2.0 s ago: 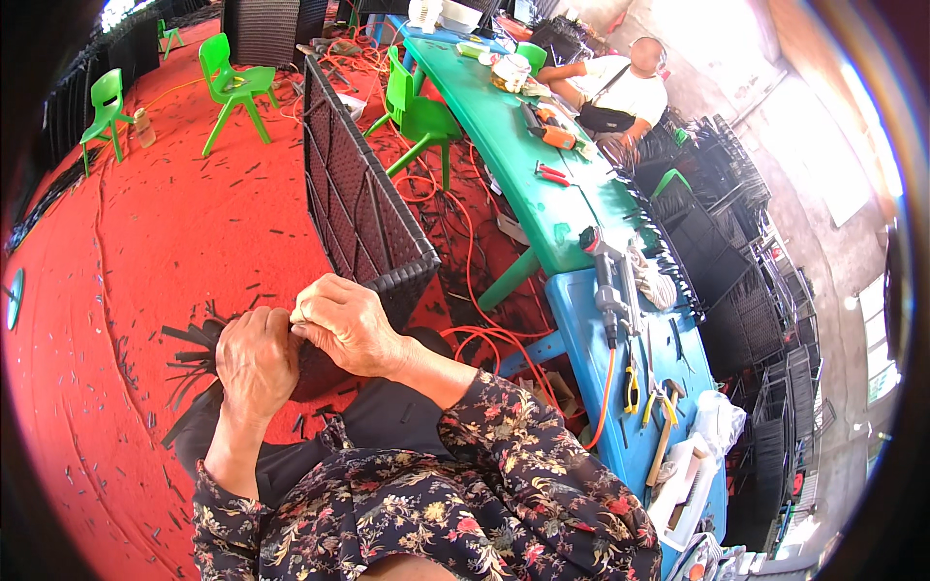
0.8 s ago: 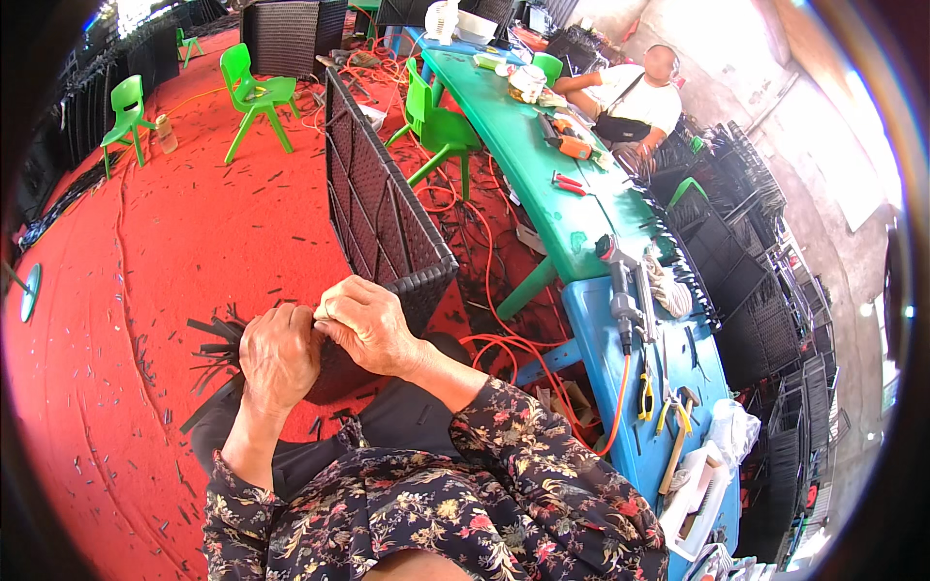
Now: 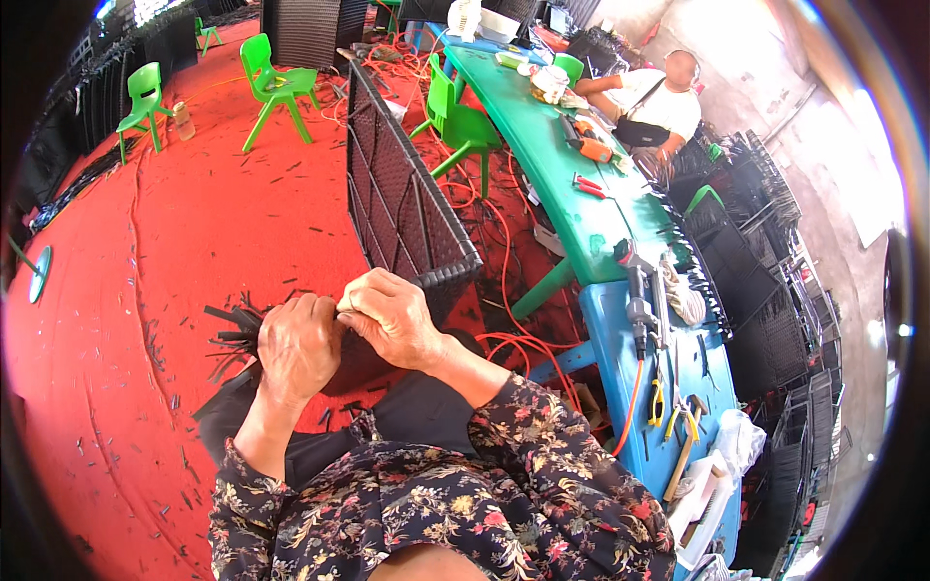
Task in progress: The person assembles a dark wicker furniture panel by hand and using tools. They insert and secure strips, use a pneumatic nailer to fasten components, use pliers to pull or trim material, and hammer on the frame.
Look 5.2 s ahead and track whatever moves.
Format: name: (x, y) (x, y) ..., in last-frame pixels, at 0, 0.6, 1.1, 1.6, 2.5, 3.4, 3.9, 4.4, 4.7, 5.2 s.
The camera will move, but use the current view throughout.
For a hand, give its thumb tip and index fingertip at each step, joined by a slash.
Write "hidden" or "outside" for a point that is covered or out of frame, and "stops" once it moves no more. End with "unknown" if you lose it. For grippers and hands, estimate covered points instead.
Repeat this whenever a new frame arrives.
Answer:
dark wicker furniture panel: (407, 240) (397, 243) (374, 271) (369, 262) (361, 258) (373, 247) (407, 241) (445, 247) (432, 251) (429, 233)
left hand: (337, 318)/(325, 318) (345, 316)/(330, 313) (350, 321)/(324, 318) (350, 321)/(323, 319) (365, 321)/(358, 311) (371, 311)/(363, 309) (382, 296)/(375, 297) (349, 293)/(347, 279) (356, 293)/(357, 279) (358, 298)/(356, 284)
right hand: (345, 316)/(350, 310) (342, 305)/(353, 299) (341, 284)/(366, 286) (331, 279)/(351, 282) (357, 290)/(378, 292) (428, 297)/(439, 262) (448, 266)/(441, 229) (388, 385)/(343, 349) (544, 276)/(534, 259) (638, 272)/(651, 274)

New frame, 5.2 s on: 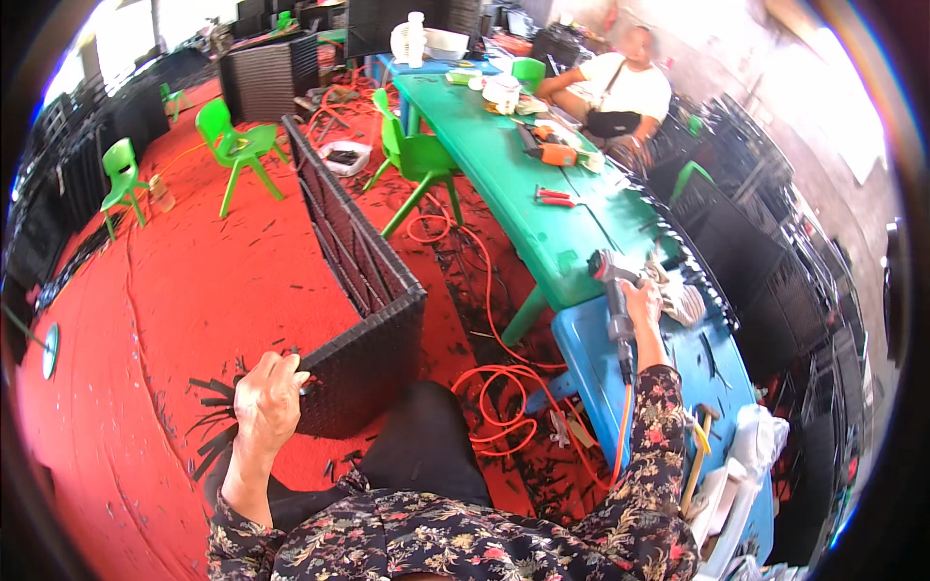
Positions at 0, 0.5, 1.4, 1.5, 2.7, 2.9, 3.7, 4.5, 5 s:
dark wicker furniture panel: (363, 298) (363, 299) (366, 273) (363, 304) (326, 293) (327, 291) (336, 300) (362, 313) (359, 314)
gray pneumatic nailer: (619, 298) (612, 291) (630, 273) (626, 290) (414, 339) (413, 340) (423, 349) (610, 308) (587, 275)
left hand: (303, 373)/(296, 361) (297, 376)/(290, 363) (299, 379)/(293, 362) (299, 376)/(293, 360) (338, 344)/(333, 335) (345, 344)/(339, 337) (359, 349)/(357, 341) (341, 347)/(330, 332) (292, 361)/(288, 346)
right hand: (626, 284)/(642, 282) (434, 400)/(415, 354) (605, 298)/(632, 294) (603, 298)/(625, 299) (416, 414)/(410, 376) (416, 412)/(411, 375) (429, 415)/(440, 410) (594, 320)/(608, 281) (579, 287)/(606, 264)

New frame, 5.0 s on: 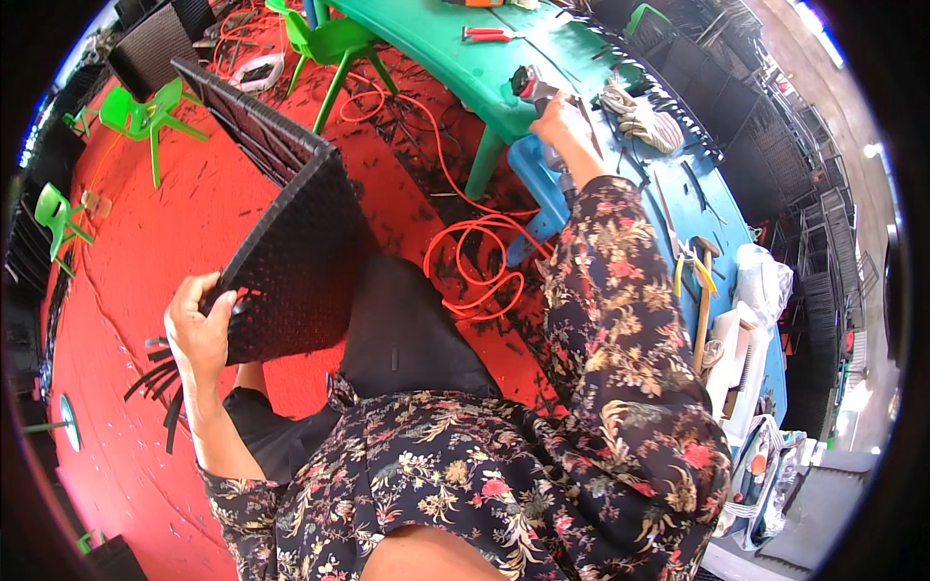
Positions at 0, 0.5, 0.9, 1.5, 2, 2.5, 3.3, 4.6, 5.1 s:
dark wicker furniture panel: (283, 211) (306, 213) (307, 213) (250, 217) (247, 226) (231, 235) (229, 253) (275, 217) (256, 228)
wooden-handled hammer: (703, 302) (703, 302) (703, 302) (707, 305) (723, 218) (166, 342) (137, 347) (632, 204) (647, 247)
yellow-handled cutting pliers: (689, 264) (689, 264) (689, 264) (689, 264) (689, 264) (689, 264) (689, 264) (689, 264) (678, 248)
left hand: (227, 295)/(218, 280) (223, 289)/(217, 272) (227, 282)/(220, 264) (246, 276)/(230, 269) (252, 271)/(233, 257) (250, 275)/(199, 235) (240, 279)/(178, 235) (217, 285)/(175, 243) (184, 291)/(152, 252)
right hand: (545, 123)/(572, 96) (711, 231)/(720, 222) (761, 302)/(764, 311) (704, 283)/(718, 285) (724, 190)/(740, 183) (392, 295)/(352, 236) (357, 289)/(305, 235) (638, 233)/(644, 208) (671, 246)/(699, 231)

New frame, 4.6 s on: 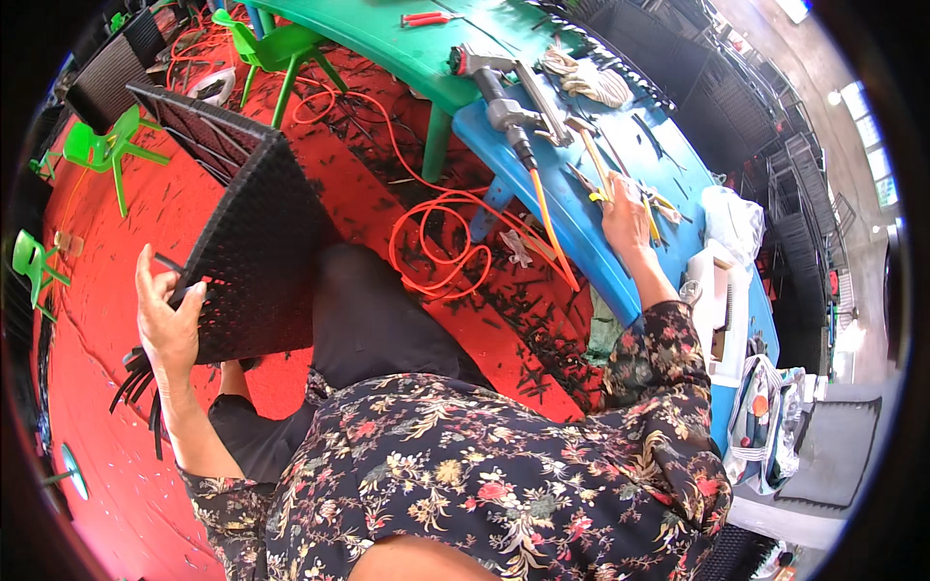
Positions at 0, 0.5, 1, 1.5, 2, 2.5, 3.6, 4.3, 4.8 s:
dark wicker furniture panel: (250, 211) (231, 225) (195, 257) (190, 258) (182, 274) (174, 280) (194, 225) (183, 208) (177, 211)
wooden-handled hammer: (600, 167) (620, 209) stops
yellow-handled cutting pliers: (652, 206) (650, 214) (685, 123) (179, 230) (175, 249) (632, 170) (605, 207) stops
left hand: (194, 286)/(150, 245) (161, 295)/(127, 259) (160, 277)/(149, 257) (162, 267)/(163, 258) (167, 286)/(164, 270) (129, 282)/(123, 241) (135, 300)/(114, 275) (172, 287)/(160, 277) (177, 289)/(158, 275)
right hand: (609, 200)/(613, 175) (642, 212)/(669, 195) (684, 131)/(684, 124) (247, 205)/(223, 163) (237, 210)/(215, 187) (618, 158)/(640, 142) (184, 295)/(156, 273) (179, 287)/(154, 277) (176, 293)/(156, 277)

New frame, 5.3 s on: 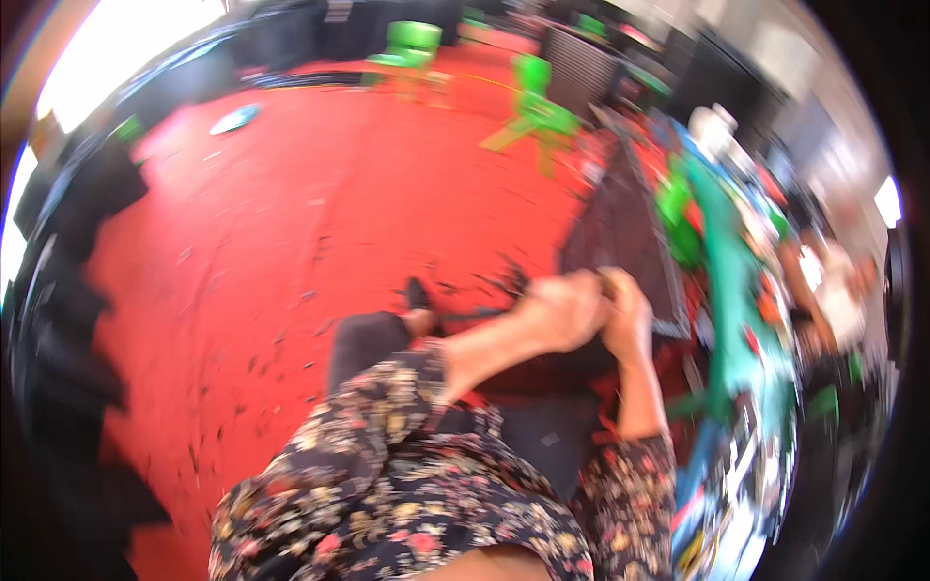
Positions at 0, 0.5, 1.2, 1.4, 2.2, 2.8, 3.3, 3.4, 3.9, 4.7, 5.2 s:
dark wicker furniture panel: (618, 283) (581, 304) (530, 336) (512, 353) (510, 354) (509, 358) (511, 344) (511, 346) (516, 336) (536, 313) (541, 313)
left hand: (601, 313)/(590, 303) (487, 363)/(487, 339) (321, 440)/(321, 440) (332, 424)/(329, 423) (335, 420)/(332, 423) (337, 417)/(335, 419) (332, 412)/(333, 411) (334, 411)/(334, 409) (331, 413)/(331, 415) (342, 408)/(339, 411) (330, 412)/(332, 413)
right hand: (601, 297)/(604, 281) (613, 285)/(616, 278) (603, 281)/(595, 267) (605, 282)/(599, 267) (607, 278)/(600, 262) (610, 282)/(604, 264) (609, 276)/(611, 262) (609, 278)/(615, 263) (607, 273)/(609, 263) (612, 269)/(618, 260) (593, 280)/(604, 270)

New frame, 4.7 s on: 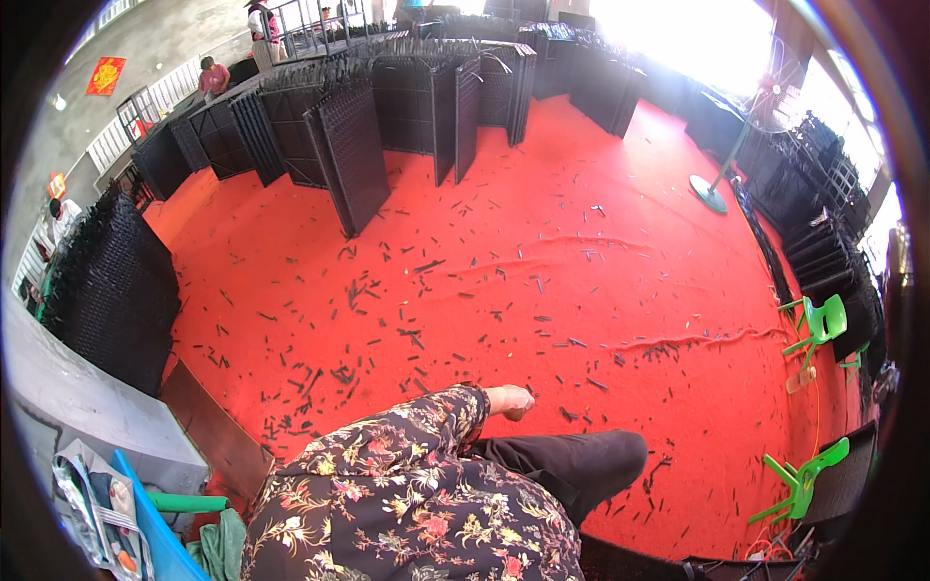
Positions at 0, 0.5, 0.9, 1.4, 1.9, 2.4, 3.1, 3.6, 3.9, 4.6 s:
dark wicker furniture panel: (654, 566) (665, 573) (663, 578) (678, 570) (686, 578) (688, 580) outside outside outside outside
left hand: (519, 414)/(516, 412) (517, 406)/(516, 408) (604, 419)/(605, 414) outside (656, 567)/(665, 559) (649, 574)/(665, 562) (652, 574)/(666, 565) (660, 571)/outside (666, 566)/(679, 579) (640, 571)/outside
right hand: outside outside outside (701, 562)/(701, 567) outside outside (725, 550)/(720, 560) (689, 545)/(688, 555) (692, 559)/(711, 537) (678, 575)/(677, 563)

